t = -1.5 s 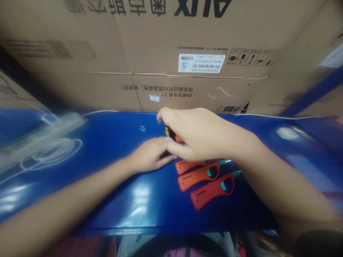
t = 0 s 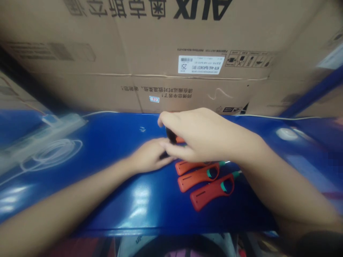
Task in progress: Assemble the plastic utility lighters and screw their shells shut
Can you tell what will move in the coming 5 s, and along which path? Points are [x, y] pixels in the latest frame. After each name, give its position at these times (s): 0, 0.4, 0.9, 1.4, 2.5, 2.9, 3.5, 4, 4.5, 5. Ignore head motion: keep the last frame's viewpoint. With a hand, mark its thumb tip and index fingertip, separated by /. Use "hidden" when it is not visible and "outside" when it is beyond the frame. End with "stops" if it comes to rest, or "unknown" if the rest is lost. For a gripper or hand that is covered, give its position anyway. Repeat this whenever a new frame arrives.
black and yellow screwdriver: [171, 135] [172, 132] [191, 122] [207, 115] [186, 106] [182, 111] [182, 114] [181, 111] [176, 117] [177, 115]
green utility lighter: [178, 153] [179, 153] [190, 149] [193, 149] [190, 150] stops
orange utility lighter: hidden hidden [193, 139] [193, 139] [193, 139] [193, 139] [192, 139] [188, 139] stops
left hand: [175, 158]/[176, 152] [175, 158]/[176, 150] [176, 151]/[175, 152] [177, 150]/[175, 152] [147, 125]/[140, 130] [147, 126]/[139, 129] [175, 144]/[176, 137] stops
right hand: [168, 140]/[166, 132] [166, 135]/[171, 130] [187, 124]/[190, 127] [205, 117]/[208, 122] [181, 108]/[183, 109] [177, 111]/[179, 109] [177, 112]/[179, 111] [176, 111]/[176, 111] [171, 114]/[172, 111] [169, 113]/[169, 110]

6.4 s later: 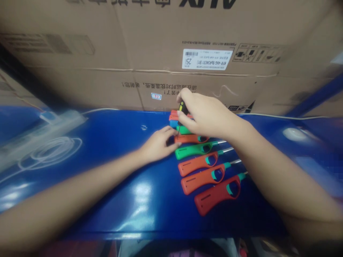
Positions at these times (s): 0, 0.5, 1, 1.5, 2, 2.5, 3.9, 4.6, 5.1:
black and yellow screwdriver: [182, 110] [177, 112] [178, 119] [179, 115] stops
orange utility lighter: [190, 139] [189, 140] [189, 140] [190, 140] [188, 140] [189, 140] [183, 141] [186, 140] [189, 140]
right hand: [181, 111]/[180, 105] [174, 116]/[172, 109] [169, 122]/[169, 115] [173, 115]/[172, 112] [172, 117]/[170, 112] [175, 116]/[174, 114] [178, 123]/[172, 117] [175, 119]/[170, 110] [172, 118]/[172, 111]

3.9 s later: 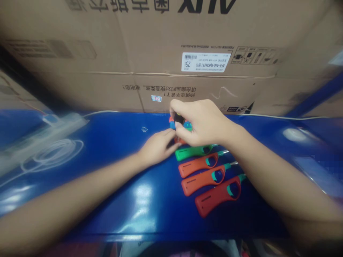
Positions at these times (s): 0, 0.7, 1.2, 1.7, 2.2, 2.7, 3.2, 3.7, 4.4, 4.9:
black and yellow screwdriver: [178, 119] [180, 117] [178, 117] [177, 117] [177, 116] [179, 116] [184, 115] [182, 114] [222, 81] [255, 117]
orange utility lighter: [183, 142] [186, 142] [189, 142] [183, 141] [183, 141] [186, 142] [190, 141] stops
right hand: [178, 125]/[172, 119] [174, 121]/[169, 112] [172, 120]/[172, 113] [174, 122]/[170, 115] [175, 122]/[169, 112] [178, 119]/[171, 111] [178, 117]/[174, 110] [178, 119]/[175, 110] [214, 91]/[212, 91] [256, 127]/[261, 128]

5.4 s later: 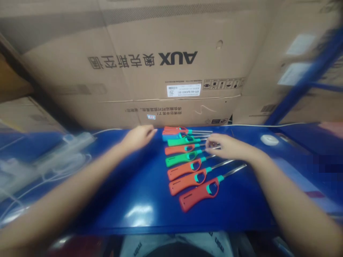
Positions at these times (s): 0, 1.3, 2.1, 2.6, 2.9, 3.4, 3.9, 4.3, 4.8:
dark red utility lighter: [200, 194] [178, 184] [153, 186] [169, 195] [171, 186] [169, 175] [167, 163] stops
orange utility lighter: [189, 182] [189, 182] [189, 182] [189, 182] [184, 175] [178, 175] [161, 192] [167, 191] [163, 190]
orange utility lighter: [185, 169] [185, 169] [185, 169] [185, 169] [185, 169] [185, 169] [185, 169] [183, 165] [182, 176]
left hand: [156, 133]/[152, 138] [179, 190]/[181, 192] [151, 191]/[156, 191] [171, 209]/[170, 198] [173, 196]/[169, 179] [173, 182]/[172, 179] [161, 198]/[163, 192] [174, 199]/[172, 187] [179, 183]/[178, 169]
right hand: [209, 150]/[209, 147] [184, 183]/[191, 185] [194, 175]/[202, 180] [212, 169]/[211, 166] [209, 169]/[213, 172] [181, 182]/[183, 176] [197, 190]/[205, 195] [202, 164]/[204, 163] [189, 177]/[194, 176]

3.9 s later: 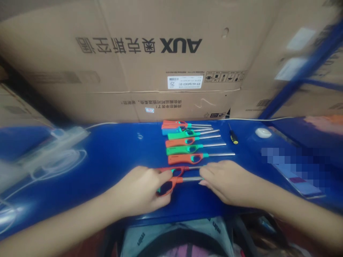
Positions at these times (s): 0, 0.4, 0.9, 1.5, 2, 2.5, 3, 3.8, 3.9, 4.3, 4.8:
orange utility lighter: [186, 158] [185, 158] [188, 169] [167, 182] [171, 167] [163, 166] stops
green utility lighter: [182, 150] [182, 150] [182, 150] [182, 150] [183, 148] [182, 195] [179, 197] [159, 204] [162, 206] [174, 162] [170, 158]
orange utility lighter: [180, 142] [180, 142] [180, 142] [180, 142] [180, 142] [180, 142] [180, 142] [180, 142] [180, 142] [180, 142] [185, 150]
left hand: [168, 191]/[169, 185] [178, 191]/[176, 180] [185, 176]/[183, 162] [167, 192]/[165, 186] [181, 161]/[178, 147] [176, 199]/[174, 192] [169, 206]/[171, 197] [164, 210]/[158, 213] [162, 208]/[156, 209] [176, 168]/[168, 164] [184, 154]/[179, 144]
right hand: [203, 182]/[209, 186] [204, 156]/[205, 155] [195, 169]/[198, 168] [201, 173]/[198, 171] [200, 147]/[199, 144] [194, 194]/[203, 192] [190, 200]/[197, 200] [198, 212]/[206, 215] [201, 208]/[208, 212] [200, 140]/[198, 140] [197, 149]/[195, 147]

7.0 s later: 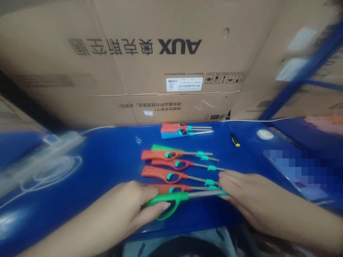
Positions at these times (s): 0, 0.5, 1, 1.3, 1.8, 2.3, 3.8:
green utility lighter: [167, 202] [170, 160] [164, 159] [159, 159] stops
blue utility lighter: [175, 134] [176, 133] [175, 156] [177, 193] [180, 240] [171, 192] [170, 156]
orange utility lighter: [174, 129] [174, 129] [174, 129] [174, 129] [174, 129] [174, 129] [170, 173]
left hand: [170, 204]/[164, 209] [168, 158]/[166, 157] [174, 168]/[172, 150] [187, 208]/[186, 189] unknown
right hand: [225, 196]/[221, 198] [193, 135]/[191, 133] [192, 154]/[191, 151] [197, 182]/[193, 181] [208, 231]/[206, 231] [204, 183]/[199, 179] [203, 152]/[198, 154]

